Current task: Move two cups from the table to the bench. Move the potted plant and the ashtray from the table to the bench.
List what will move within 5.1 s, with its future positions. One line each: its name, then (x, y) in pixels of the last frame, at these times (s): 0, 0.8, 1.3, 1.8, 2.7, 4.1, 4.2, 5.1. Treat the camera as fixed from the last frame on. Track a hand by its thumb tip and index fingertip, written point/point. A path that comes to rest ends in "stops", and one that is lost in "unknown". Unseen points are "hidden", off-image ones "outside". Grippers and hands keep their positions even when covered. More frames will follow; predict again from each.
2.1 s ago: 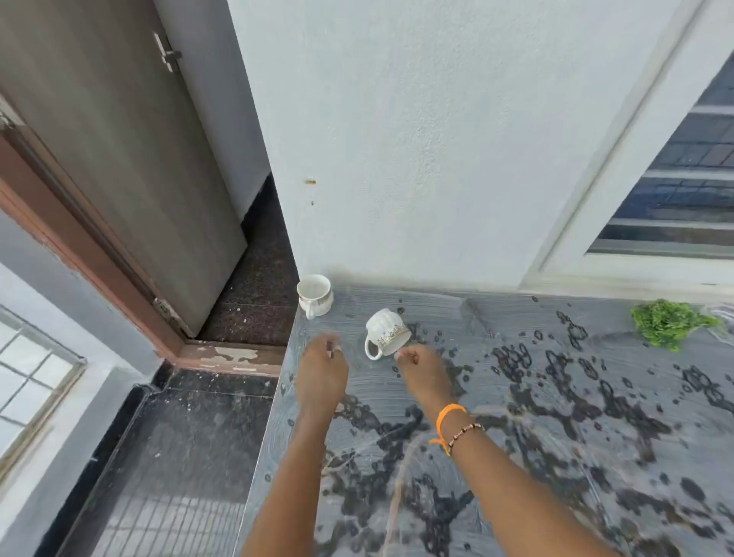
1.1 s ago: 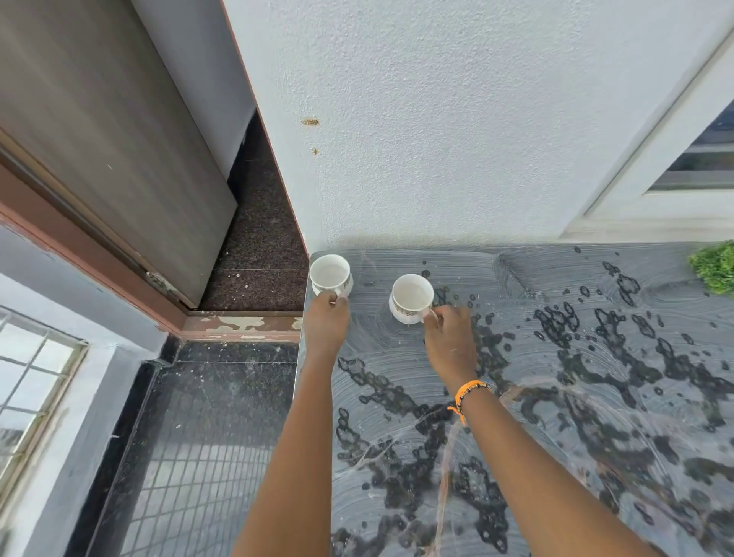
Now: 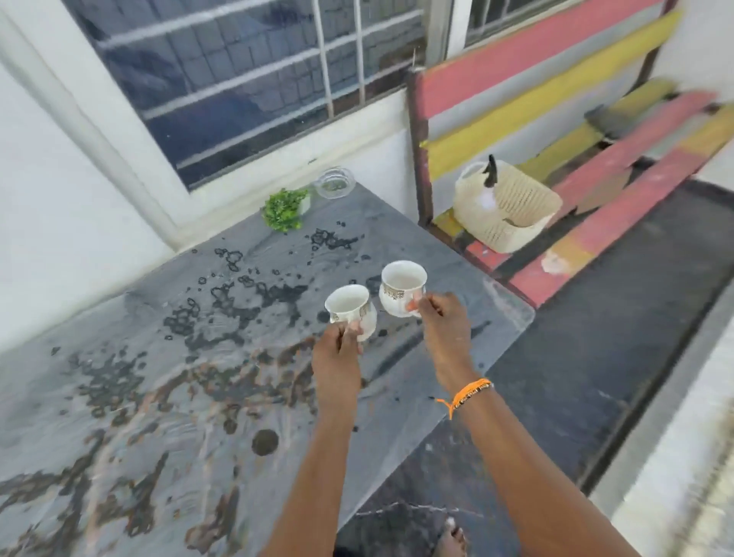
white patterned cup: (350, 310) (574, 225) (568, 225) (543, 252) (539, 263) stops
white patterned cup: (403, 287) (619, 227) (590, 234) (570, 251) (558, 255) stops
small green potted plant: (286, 209) (286, 209) (286, 209) (286, 209) (286, 209) (286, 209) (286, 209) (305, 204)
left hand: (350, 323)/(361, 343) (571, 233)/(579, 246) (566, 238)/(573, 241) (549, 261)/(554, 268) (549, 271)/(547, 273) (323, 228)/(328, 223) (310, 218)/(309, 227) (298, 204)/(301, 208)
right hand: (417, 300)/(417, 316) (627, 237)/(619, 242) (599, 242)/(592, 250) (574, 258)/(576, 269) (580, 263)/(574, 266) (340, 195)/(332, 198) (338, 197)/(328, 192) (347, 195)/(339, 191)

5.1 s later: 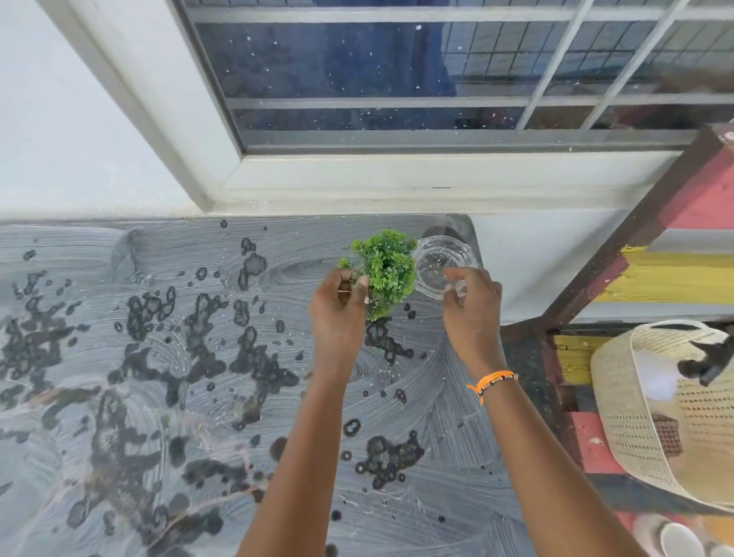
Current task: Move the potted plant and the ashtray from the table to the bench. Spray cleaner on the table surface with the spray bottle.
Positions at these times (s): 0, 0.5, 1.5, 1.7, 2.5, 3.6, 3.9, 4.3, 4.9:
small green potted plant: (382, 270) (380, 272) outside outside outside outside stops
clear glass ashtray: (443, 265) (445, 266) outside outside outside outside stops
white spray bottle with black trigger: (665, 372) (665, 372) (665, 372) (665, 372) (665, 372) (665, 372) (665, 372) (657, 372) outside
left hand: (366, 273)/(366, 283) (395, 307)/(354, 280) outside/(731, 466) outside outside outside outside (732, 469)/outside outside
right hand: (454, 289)/(447, 273) (461, 279)/(476, 282) outside outside outside outside outside (691, 380)/(689, 367) outside

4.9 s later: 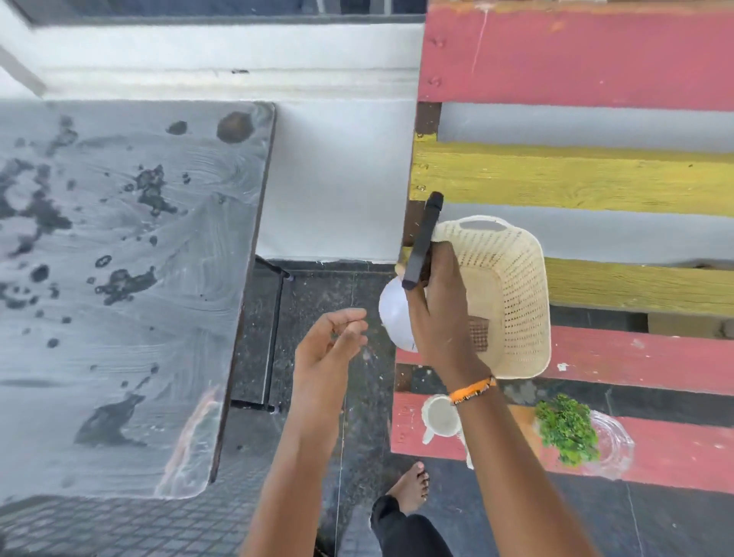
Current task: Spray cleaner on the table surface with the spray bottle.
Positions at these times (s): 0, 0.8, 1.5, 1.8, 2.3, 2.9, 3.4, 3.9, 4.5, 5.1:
white spray bottle with black trigger: (401, 303) outside outside outside outside outside outside outside outside outside
left hand: (359, 325)/(371, 313) outside outside outside outside outside outside outside outside outside
right hand: (407, 266)/(410, 261) outside outside outside outside outside (31, 224)/outside (54, 231)/(7, 238) outside outside

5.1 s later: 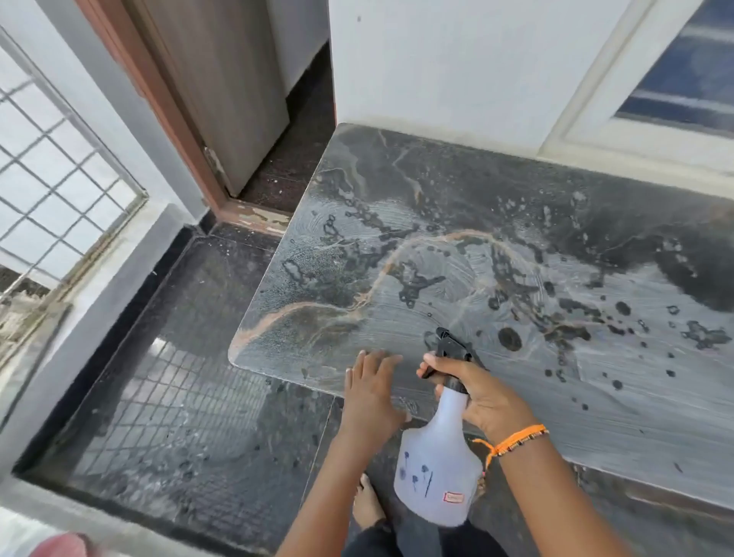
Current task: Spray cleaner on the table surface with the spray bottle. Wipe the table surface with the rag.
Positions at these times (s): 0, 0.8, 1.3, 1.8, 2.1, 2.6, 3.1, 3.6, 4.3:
white spray bottle with black trigger: (439, 459) (621, 555) outside outside outside outside outside outside outside
left hand: (407, 410)/(397, 352) (548, 455)/(561, 396) (709, 488)/(725, 430) outside outside outside outside outside outside
right hand: (421, 355)/(425, 370) (622, 442)/(645, 473) outside outside outside outside outside outside outside

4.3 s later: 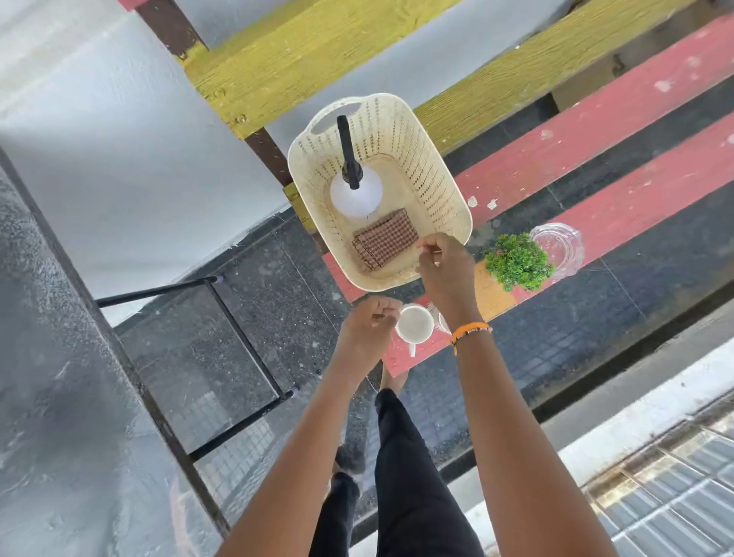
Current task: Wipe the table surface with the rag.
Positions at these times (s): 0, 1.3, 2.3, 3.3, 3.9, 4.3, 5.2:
red checkered rag: (384, 239) (72, 446) outside outside outside outside outside
left hand: (395, 314)/(401, 305) (136, 488)/(52, 443) outside outside outside outside outside
right hand: (428, 251)/(418, 246) (9, 466)/(1, 459) outside outside outside outside outside

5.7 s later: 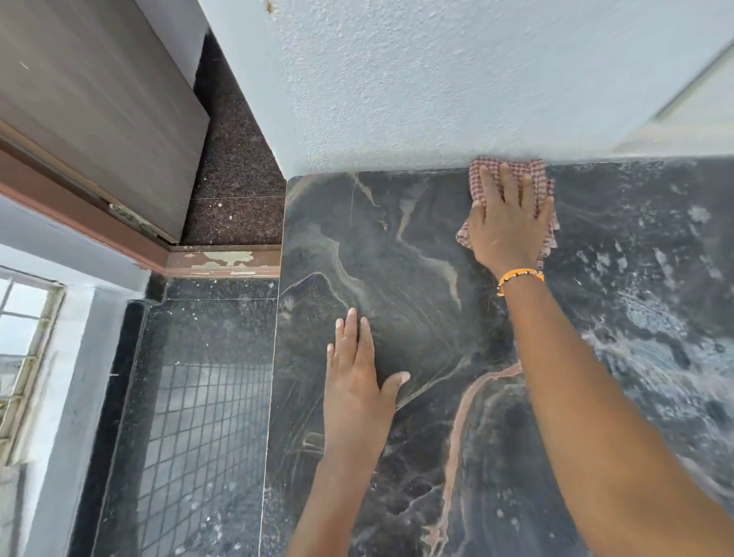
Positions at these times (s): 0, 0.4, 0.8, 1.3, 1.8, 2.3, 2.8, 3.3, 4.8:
red checkered rag: (509, 204) (520, 240) (328, 229) (546, 287) (316, 361) (578, 406) (480, 409) outside (727, 238)
left hand: (404, 364)/(362, 311) (402, 364)/(362, 311) (345, 387)/(313, 343) (353, 421)/(311, 372) (266, 484)/(241, 427) (389, 502)/(335, 422) (434, 468)/(409, 408) (569, 445)/(554, 385) (588, 337)/(540, 288)
right hand: (480, 206)/(486, 171) (480, 235)/(503, 201) (296, 257)/(290, 217) (509, 291)/(519, 250) (282, 401)/(272, 352) (531, 408)/(550, 362) (452, 438)/(432, 391) (695, 441)/(695, 388) (686, 245)/(696, 210)

